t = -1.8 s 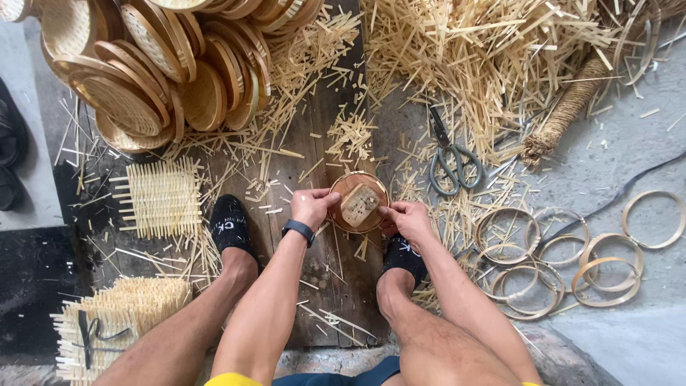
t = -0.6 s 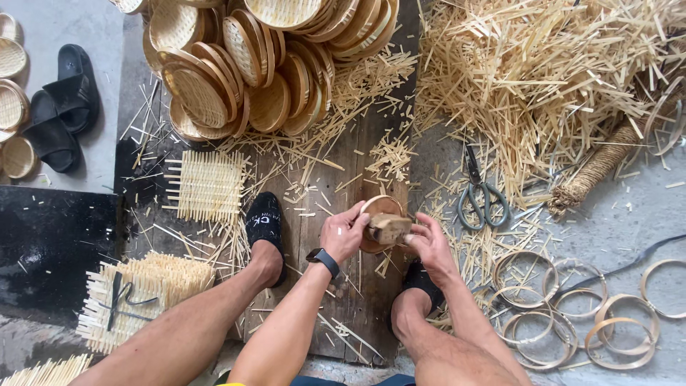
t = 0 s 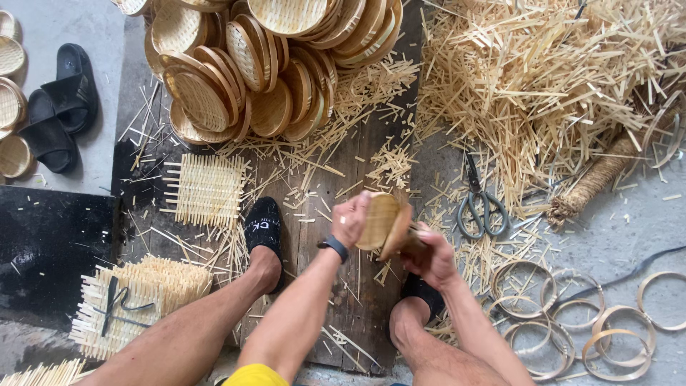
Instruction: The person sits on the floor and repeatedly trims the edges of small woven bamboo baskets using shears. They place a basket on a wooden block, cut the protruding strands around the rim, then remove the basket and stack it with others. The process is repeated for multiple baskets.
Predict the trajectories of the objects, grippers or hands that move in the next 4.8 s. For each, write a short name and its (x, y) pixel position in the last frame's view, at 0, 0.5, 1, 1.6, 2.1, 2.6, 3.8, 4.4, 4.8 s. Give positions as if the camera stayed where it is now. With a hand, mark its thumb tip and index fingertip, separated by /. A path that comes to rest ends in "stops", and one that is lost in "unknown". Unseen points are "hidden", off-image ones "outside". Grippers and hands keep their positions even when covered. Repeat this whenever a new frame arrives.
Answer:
round wooden block with handle: (404, 236) (428, 227) (385, 197) (372, 173) (372, 173) hidden hidden hidden hidden
woven bamboo basket piece: (208, 190) (208, 190) (208, 190) (190, 131) (342, 96) (401, 135) (351, 167) stops
thin bamboo ring: hidden hidden hidden hidden hidden hidden (604, 215) (391, 234) (410, 187)
left hand: (367, 195)/(375, 201) (311, 64)/(333, 81) (364, 177)/(361, 170) (210, 149)/(206, 144) (324, 141)/(322, 146) (371, 136)/(361, 130) (318, 95)/(304, 77) (374, 144)/(370, 187) (384, 130)/(395, 150)
right hand: (422, 236)/(407, 228) (457, 225)/(432, 206) (402, 194)/(398, 195) (402, 194)/(397, 196) (439, 143)/(411, 148) (428, 135)/(430, 135) (645, 232)/(652, 233) (387, 192)/(392, 188) (427, 153)/(428, 143)

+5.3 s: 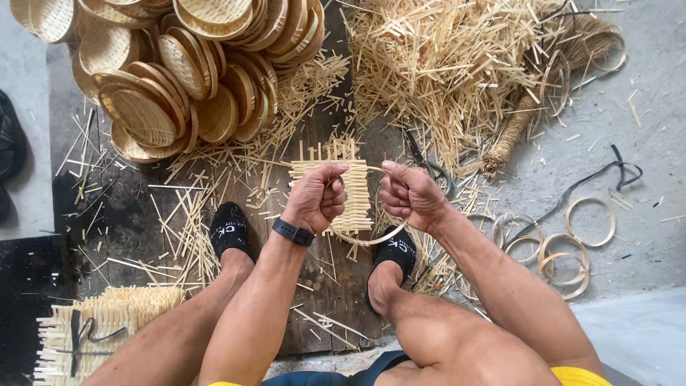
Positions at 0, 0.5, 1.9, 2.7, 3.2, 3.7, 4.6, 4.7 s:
woven bamboo basket piece: (334, 194) (334, 194) (334, 194) (322, 191) (330, 193) (328, 179) (353, 185) (346, 180)
metal shears: (427, 169) (427, 169) (427, 169) (427, 169) (427, 169) (427, 169) (436, 154) (432, 152)
thin bamboo ring: (367, 205) (338, 175) (328, 194) (318, 195) (327, 194) (326, 178) hidden hidden
left hand: (342, 166)/(335, 175) (301, 152)/(299, 154) (299, 189)/(295, 184) (310, 169)/(309, 159) (319, 166)/(321, 163) (320, 144)/(324, 146) (348, 202)/(334, 176) (359, 190)/(331, 159)
right hand: (390, 164)/(410, 191) (376, 166)/(375, 165) (352, 185)/(353, 180) (314, 217)/(318, 233) (317, 219)/(323, 233) (338, 154)/(346, 165) (442, 174)/(457, 161) (436, 175)/(450, 156)

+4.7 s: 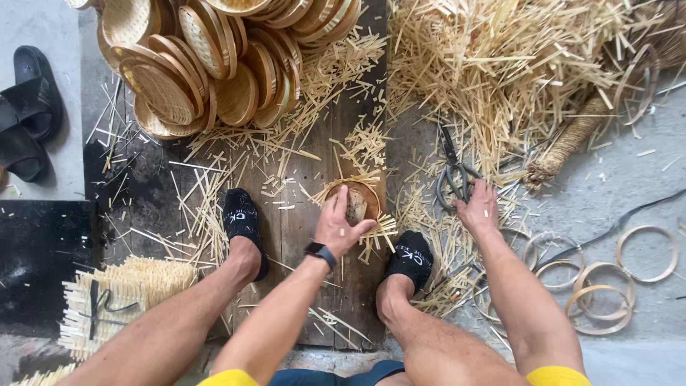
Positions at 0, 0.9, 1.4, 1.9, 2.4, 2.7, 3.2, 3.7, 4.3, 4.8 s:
round wooden block with handle: (353, 204) (352, 194) (356, 193) (354, 196) (355, 191) (358, 191) (355, 195) (356, 193) (359, 195) (363, 197)
woven bamboo basket piece: (354, 207) (352, 194) (357, 193) (355, 197) (355, 192) (359, 193) (355, 195) (356, 194) (358, 195) (363, 196)
metal shears: (456, 175) (410, 206) (408, 198) (406, 195) (413, 194) (407, 190) (412, 193) (415, 195) (412, 193) (404, 190)
left hand: (365, 221)/(340, 187) (371, 211)/(356, 184) (359, 215)/(362, 187) (347, 214)/(363, 193) (357, 207)/(347, 174) (353, 207)/(353, 174) (350, 215)/(363, 184) (361, 215)/(373, 196) (372, 211)/(360, 176) (360, 215)/(377, 184)
right hand: (455, 203)/(473, 184) (410, 218)/(429, 203) (426, 206)/(434, 195) (425, 195)/(432, 192) (430, 196)/(436, 192) (425, 198)/(433, 186) (431, 191)/(435, 187) (432, 196)/(439, 193) (420, 204)/(441, 188) (414, 206)/(436, 186)

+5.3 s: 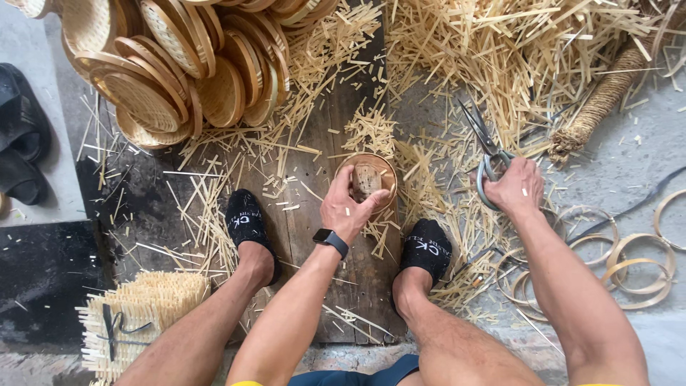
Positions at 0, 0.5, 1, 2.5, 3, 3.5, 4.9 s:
round wooden block with handle: (367, 181) (384, 205) (388, 205) (430, 179) (371, 169) (376, 179) hidden
woven bamboo basket piece: (367, 182) (382, 203) (388, 207) (259, 1) hidden hidden hidden
stack of small woven bamboo mats: (137, 324) (137, 324) (137, 324) (137, 324) (137, 324) (128, 318) (75, 231)
black tie strap: (114, 329) (114, 329) (114, 329) (114, 329) (114, 329) (114, 329) (75, 213)
left hand: (382, 195)/(351, 169) (369, 183)/(363, 174) (354, 195)/(360, 196) (201, 28)/(244, 39) (46, 283)/(13, 272) (112, 317)/(110, 320) (72, 218)/(62, 219)
right hand: (475, 175)/(516, 167) (401, 187)/(402, 183) (417, 208)/(414, 210) (445, 183)/(429, 180) (388, 188)/(382, 167) (386, 191)/(389, 183) (67, 203)/(62, 198)

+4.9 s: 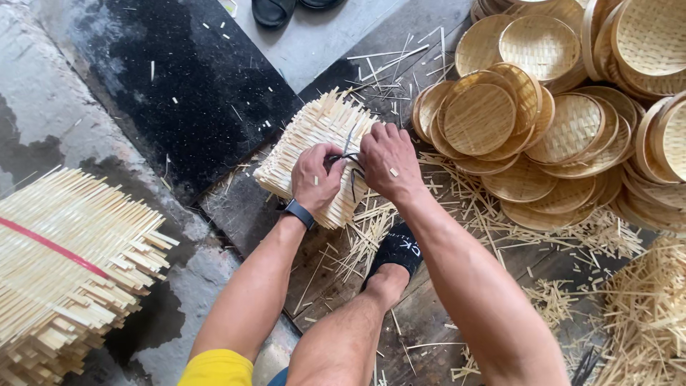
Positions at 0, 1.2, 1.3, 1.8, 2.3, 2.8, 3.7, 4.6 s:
stack of small woven bamboo mats: (318, 158) (298, 180) stops
black tie strap: (347, 158) (294, 196) (287, 222) hidden hidden hidden hidden hidden
square woven bamboo mat: hidden hidden hidden (295, 240) (588, 370) outside (501, 382) outside
left hand: (346, 162)/(338, 152) (258, 176)/(260, 190) (228, 186)/(235, 200) (285, 233)/(270, 219) outside/(489, 354) (495, 365)/(493, 354) (463, 384)/(454, 374) (448, 376)/(442, 368)
right hand: (363, 153)/(367, 147) (416, 84)/(404, 92) (428, 78)/(428, 79) (343, 249)/(348, 229) outside/(590, 379) outside outside outside

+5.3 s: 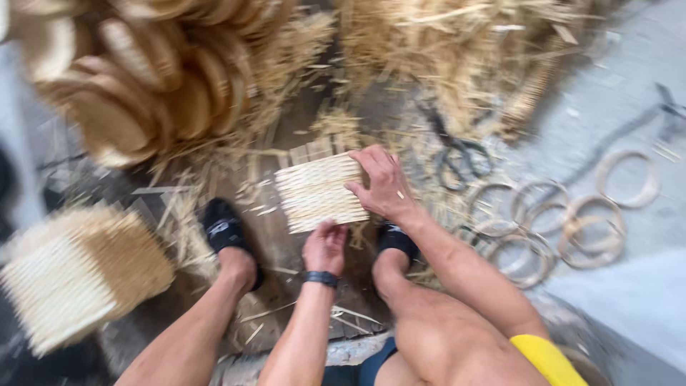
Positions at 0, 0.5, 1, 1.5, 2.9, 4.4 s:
thin bamboo ring: hidden (544, 208) (396, 203) (377, 271) (315, 184) (326, 193)
left hand: (328, 221)/(327, 220) (350, 240)/(349, 244) (356, 167)/(363, 172) (319, 165)/(336, 225) (274, 172)/(265, 164) (293, 192)/(289, 189)
right hand: (352, 188)/(354, 158) (510, 213)/(525, 214) (423, 245)/(416, 233) (360, 231)/(344, 222) (349, 173)/(350, 166) (354, 179)/(355, 174)

